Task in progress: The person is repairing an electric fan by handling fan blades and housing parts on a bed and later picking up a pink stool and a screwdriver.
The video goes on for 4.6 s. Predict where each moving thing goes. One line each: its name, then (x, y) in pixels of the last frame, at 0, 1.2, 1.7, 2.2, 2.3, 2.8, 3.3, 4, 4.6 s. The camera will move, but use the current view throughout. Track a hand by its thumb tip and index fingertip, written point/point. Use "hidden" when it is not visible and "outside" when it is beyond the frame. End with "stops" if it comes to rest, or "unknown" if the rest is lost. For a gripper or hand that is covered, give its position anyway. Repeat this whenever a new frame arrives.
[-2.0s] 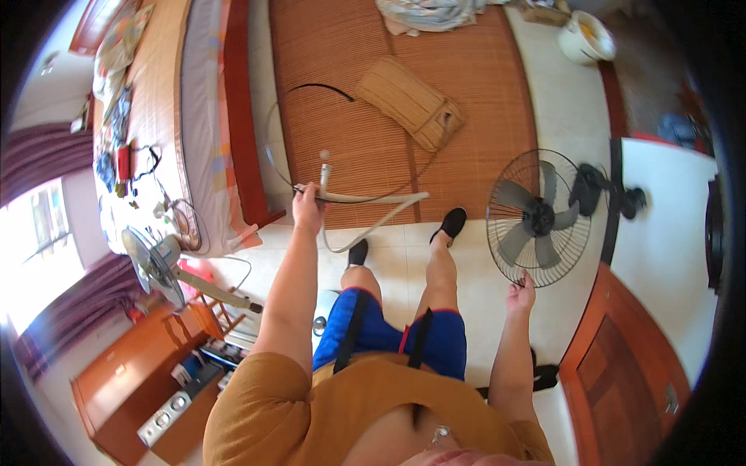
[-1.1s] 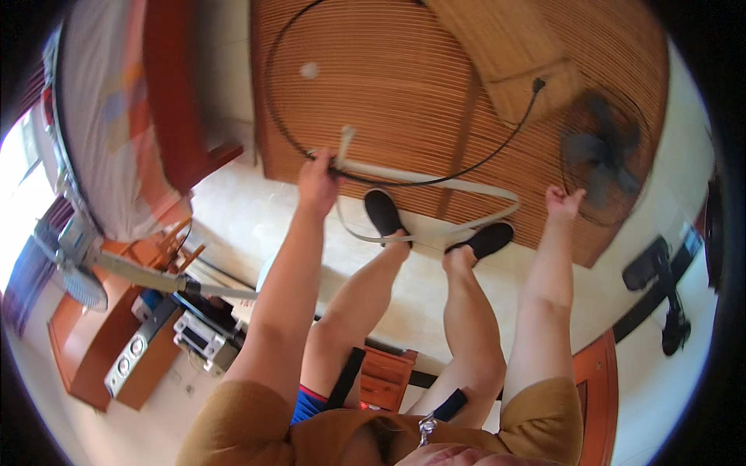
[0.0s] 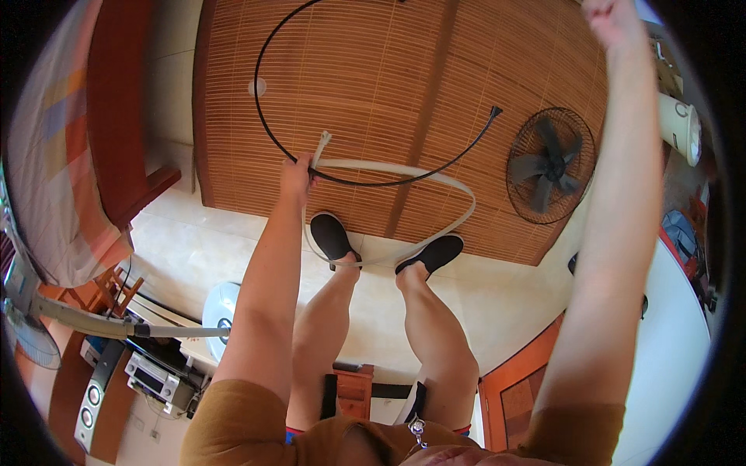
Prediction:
black fan rim ring: (373, 87) (399, 65) (399, 65) (399, 65) (399, 65) (399, 65) hidden hidden hidden
white fan rim ring: (390, 212) (368, 180) (368, 180) (368, 180) (368, 180) (368, 180) hidden hidden hidden
left hand: (305, 154)/(312, 161) (342, 377)/(339, 367) (386, 421)/(376, 410) (348, 432)/(339, 417) (341, 432)/(335, 417) (313, 439)/(322, 426) (304, 439)/(311, 428) (275, 445)/(279, 442) (247, 445)/(249, 446)
right hand: outside (450, 374)/(459, 347) (468, 355)/(471, 331) (425, 378)/(427, 373) (366, 397)/(368, 390) (286, 400)/(291, 390) (186, 393)/(189, 384) outside (182, 441)/(179, 436)

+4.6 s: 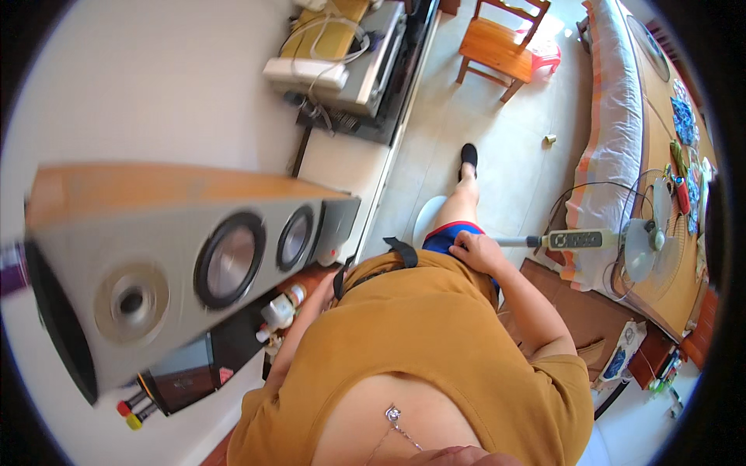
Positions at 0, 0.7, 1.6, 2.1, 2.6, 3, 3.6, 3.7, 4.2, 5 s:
small wooden chair: (501, 47) (501, 47) (503, 31) (492, 36) (511, 17) (512, 16) (506, 27) (507, 23) (533, 10) (533, 10)
pink plastic stool: (542, 56) (542, 56) (542, 56) (542, 56) (528, 46) (534, 32) (593, 46) (598, 51) (602, 35) (599, 40)
left hand: (348, 281)/(352, 287) (424, 118)/(421, 122) outside (502, 3)/(494, 3) outside outside (518, 4)/(511, 6) (521, 2)/(515, 1) (582, 14)/(579, 31) (591, 36)/(585, 27)
right hand: (453, 249)/(461, 247) (520, 149)/(520, 153) (543, 70)/(543, 74) (550, 73)/(548, 78) (534, 57)/(537, 72) (529, 33)/(529, 39) (600, 61)/(601, 67) (611, 71)/(610, 77) (625, 87)/(612, 85) (648, 164)/(650, 171)

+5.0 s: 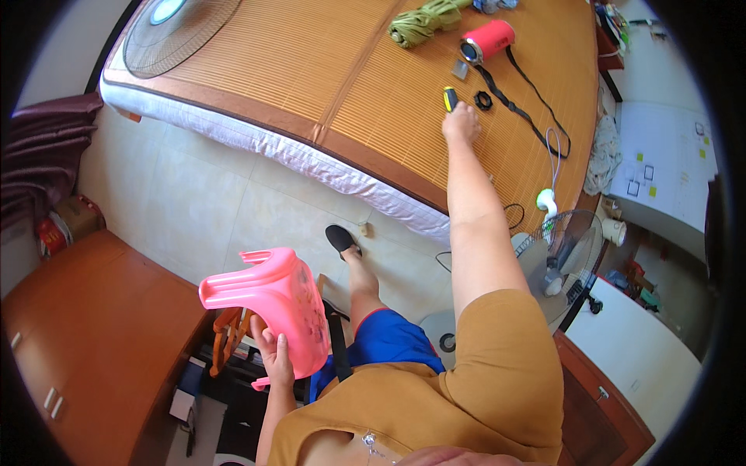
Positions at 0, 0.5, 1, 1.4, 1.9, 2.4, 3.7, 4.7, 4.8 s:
small wooden chair: (233, 336) (233, 336) (233, 336) (250, 333) (247, 355) (300, 359) (381, 354) (273, 320) (273, 321)
pink plastic stool: (277, 312) (273, 288) (256, 349) (252, 411) (254, 421) (273, 422) (193, 418) (181, 389) (182, 387)
yellow and black screwdriver: (451, 103) (283, 313) (263, 399) (273, 451) (273, 459) (276, 455) (196, 448) (183, 416) (185, 418)
left hand: (284, 337)/(254, 317) (288, 317)/(293, 307) (271, 391)/(269, 392) (280, 445)/(277, 443) (279, 449)/(278, 448) (282, 444)/(279, 445) (182, 444)/(182, 439) (176, 412)/(177, 408) (179, 415)/(177, 407)
right hand: (452, 114)/(461, 107) (305, 314)/(291, 300) (255, 272)/(257, 248) (262, 320)/(251, 289) (222, 316)/(222, 311) (308, 343)/(305, 335) (411, 391)/(416, 379) (313, 347)/(309, 335) (322, 356)/(317, 345)

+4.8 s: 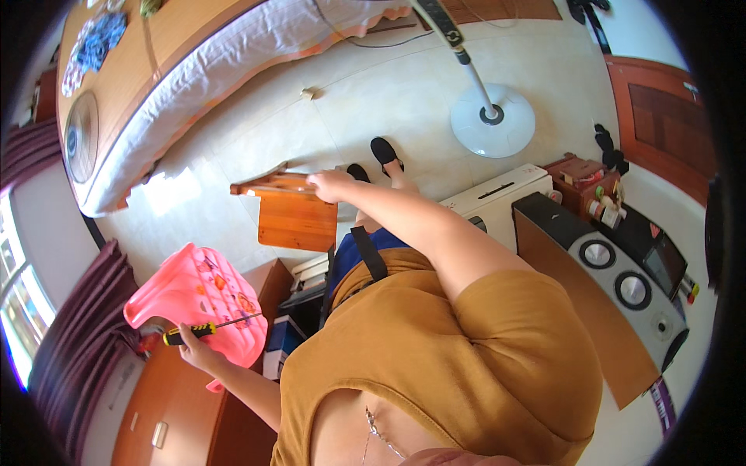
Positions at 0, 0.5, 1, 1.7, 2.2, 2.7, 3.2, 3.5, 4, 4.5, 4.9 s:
small wooden chair: (294, 210) (300, 185) stops
pink plastic stool: (200, 309) (184, 96) (618, 20) hidden hidden (643, 31) (643, 65) (640, 85) (631, 77) (624, 56) (615, 27)
yellow and black screwdriver: (198, 332) (102, 279) (672, 83) hidden hidden hidden (608, 16) (593, 39) (608, 34) hidden hidden
left hand: (180, 326)/(188, 325) (57, 269)/(83, 243) unknown
right hand: (321, 189)/(313, 184) (477, 211)/(477, 207) (532, 211)/(529, 206) (518, 216)/(515, 213) (584, 101)/(581, 98) (651, 84)/(645, 87) (654, 82)/(654, 82) (642, 85)/(645, 85) (634, 80)/(634, 76) (626, 58)/(624, 54) (618, 30)/(614, 23)

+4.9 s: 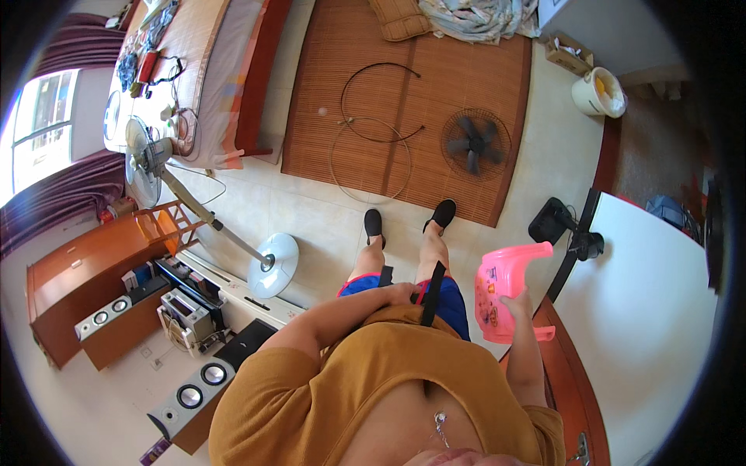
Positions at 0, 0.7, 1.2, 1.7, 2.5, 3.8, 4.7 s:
pink plastic stool: (508, 291) hidden hidden (402, 195) (416, 230) (140, 245) (157, 270)
yellow and black screwdriver: hidden hidden hidden (280, 256) (282, 254) hidden (141, 292)
left hand: (418, 310)/(423, 300) (411, 308)/(423, 300) (326, 276)/(334, 263) (282, 268)/(285, 258) (279, 267)/(285, 258) (145, 288)/(148, 283) (142, 284)/(147, 292)

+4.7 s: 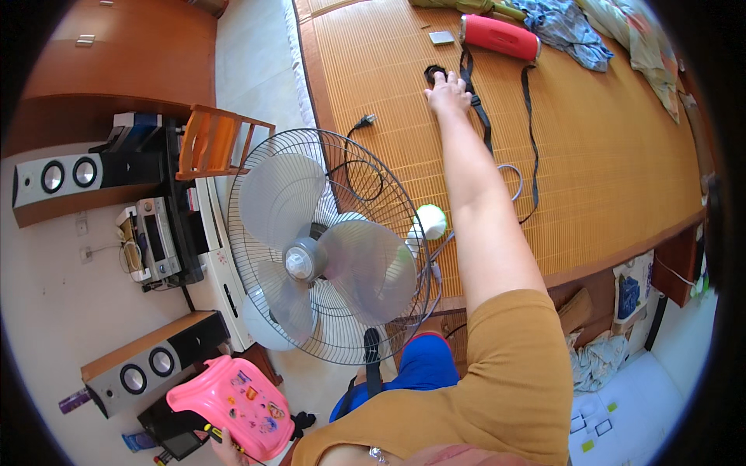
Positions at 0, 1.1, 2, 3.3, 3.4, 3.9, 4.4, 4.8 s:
pink plastic stool: (237, 408) (255, 382) outside (368, 456) (368, 457) (386, 464) outside (358, 461)
yellow and black screwdriver: (221, 437) (231, 387) (318, 465) (344, 453) (345, 454) (363, 458) (337, 462) (343, 465)
black plastic fan nut: (435, 76) (385, 460) hidden outside outside hidden hidden hidden
left hand: (224, 429)/(215, 422) (242, 395)/(240, 383) outside/(332, 462) (354, 454)/(357, 447) (354, 456)/(358, 448) (369, 459)/(373, 453) outside/(336, 460) outside
right hand: (429, 91)/(439, 76) (413, 450)/(402, 449) outside outside outside/(385, 464) outside outside outside/(355, 465)

